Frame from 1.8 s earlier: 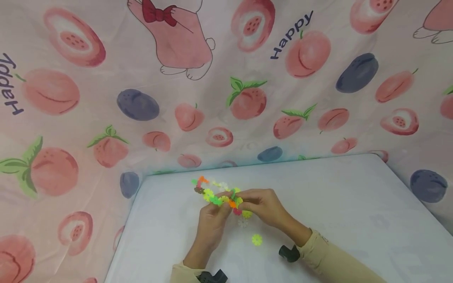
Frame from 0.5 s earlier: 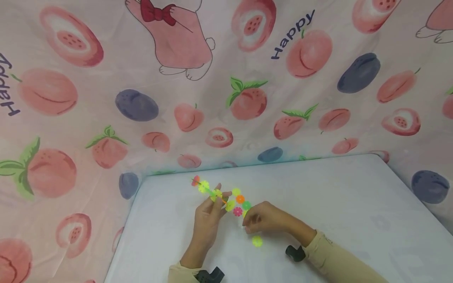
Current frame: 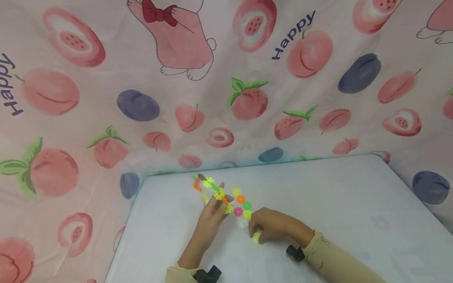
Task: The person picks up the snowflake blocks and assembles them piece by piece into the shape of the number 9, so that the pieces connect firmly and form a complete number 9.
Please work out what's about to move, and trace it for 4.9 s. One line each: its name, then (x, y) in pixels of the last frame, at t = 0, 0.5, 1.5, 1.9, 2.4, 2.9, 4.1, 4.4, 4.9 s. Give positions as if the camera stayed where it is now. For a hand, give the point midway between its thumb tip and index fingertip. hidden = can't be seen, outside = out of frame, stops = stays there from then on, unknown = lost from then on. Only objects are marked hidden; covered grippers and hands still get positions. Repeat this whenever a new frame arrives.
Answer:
yellow snowflake block: (256, 237) (258, 234) (247, 208) (243, 207) (242, 207) (241, 207) (238, 213) stops
left hand: (231, 197) (230, 197) (238, 204) (236, 203) (235, 206) (236, 206) (232, 203) stops
right hand: (256, 240) (257, 236) (249, 208) (246, 206) (245, 206) (243, 207) (244, 208) (246, 215) (248, 216)

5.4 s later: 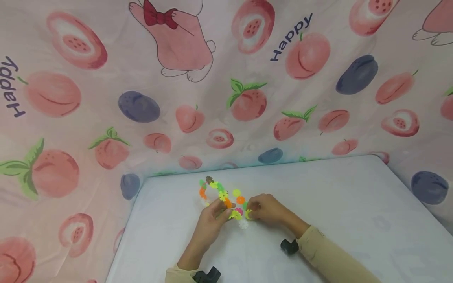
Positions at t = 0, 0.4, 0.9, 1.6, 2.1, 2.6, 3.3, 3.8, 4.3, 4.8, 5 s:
multicolored snowflake block chain: (219, 197) (217, 198) (216, 199) (217, 199) (217, 199) (216, 201) (214, 202) (213, 201) stops
yellow snowflake block: (248, 213) (249, 210) (246, 211) (245, 212) (245, 210) (244, 212) (243, 213) (241, 213) (237, 211) stops
left hand: (234, 205) (231, 203) (232, 205) (234, 204) (234, 206) (233, 207) (231, 209) (229, 209) stops

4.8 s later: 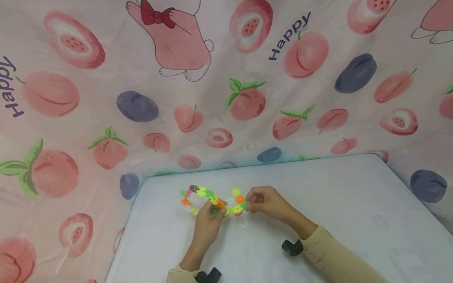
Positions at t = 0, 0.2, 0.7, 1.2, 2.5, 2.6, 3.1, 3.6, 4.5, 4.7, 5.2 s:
yellow snowflake block: (231, 211) (231, 210) (229, 208) (229, 208) hidden hidden (223, 215) (222, 215) (224, 213) (222, 211) hidden
yellow snowflake block: (238, 208) (237, 208) (236, 207) (235, 206) (231, 210) (230, 211) (231, 214) (229, 216) (231, 213) stops
green snowflake block: (244, 205) (244, 204) (243, 203) (242, 202) (239, 208) (240, 209) (240, 216) (238, 216) (239, 212) stops
white snowflake block: (242, 222) (242, 222) (242, 222) (242, 222) (242, 222) (242, 222) (242, 224) (244, 214) (244, 204) stops
left hand: (226, 205) (227, 205) (225, 205) (224, 204) (224, 204) (224, 205) (230, 207) (227, 205) (225, 199) (232, 201) (237, 213)
right hand: (247, 206) (247, 205) (245, 204) (243, 204) (242, 208) (242, 213) (242, 221) (245, 213) (246, 204) stops

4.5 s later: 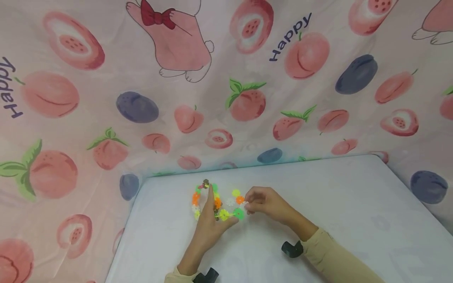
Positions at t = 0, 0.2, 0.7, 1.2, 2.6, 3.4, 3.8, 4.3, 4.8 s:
multicolored snowflake block chain: (214, 202) (211, 201) (213, 202) (215, 203) (214, 205) (208, 205) stops
yellow snowflake block: (231, 215) (230, 211) (231, 213) (232, 214) (231, 216) (224, 215) (224, 214) (222, 216) (226, 220)
green snowflake block: (239, 213) (237, 210) (239, 211) (240, 212) (239, 216) (232, 213) (232, 212) (230, 214) (234, 219)
white snowflake block: (245, 205) (243, 204) (243, 205) (243, 205) (242, 207) (234, 205) (235, 204) (233, 206) (238, 212)
pink snowflake block: (238, 213) (238, 213) (238, 213) (238, 213) (238, 213) (238, 213) (240, 211) (240, 211) (247, 204)
left hand: (225, 200) (233, 202) (237, 214) (238, 214) (236, 216) (230, 214) (230, 214) (229, 216) (232, 218)
right hand: (246, 205) (246, 203) (245, 204) (245, 205) (244, 202) (239, 213) (239, 213) (239, 211) (244, 199)

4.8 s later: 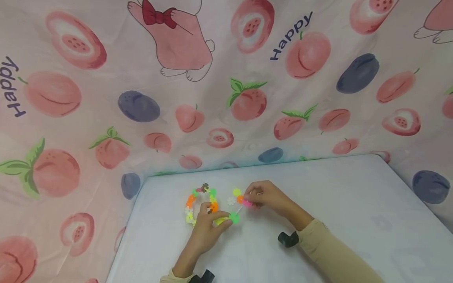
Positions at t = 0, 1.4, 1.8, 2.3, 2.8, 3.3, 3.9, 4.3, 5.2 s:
pink snowflake block: (247, 203) (245, 206) (244, 205) (244, 206) (242, 202) (239, 201) (239, 202) (239, 204) (238, 208)

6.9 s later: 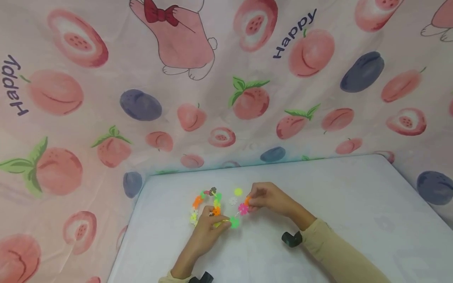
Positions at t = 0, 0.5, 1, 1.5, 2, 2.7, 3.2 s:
multicolored snowflake block chain: (215, 211) (214, 208) (214, 206) (214, 208) (211, 210) (206, 211) (207, 212)
yellow snowflake block: (226, 222) (224, 218) (224, 217) (224, 217) (221, 220) (217, 221) (217, 222)
green snowflake block: (235, 222) (232, 219) (232, 218) (232, 219) (230, 221) (225, 221) (225, 223)
white snowflake block: (239, 215) (238, 213) (237, 212) (237, 213) (235, 215) (230, 215) (230, 217)
left hand: (233, 221) (230, 218) (230, 216) (230, 216) (228, 219) (223, 220) (223, 221)
right hand: (250, 203) (251, 202) (251, 201) (250, 202) (247, 196) (239, 188) (239, 193)

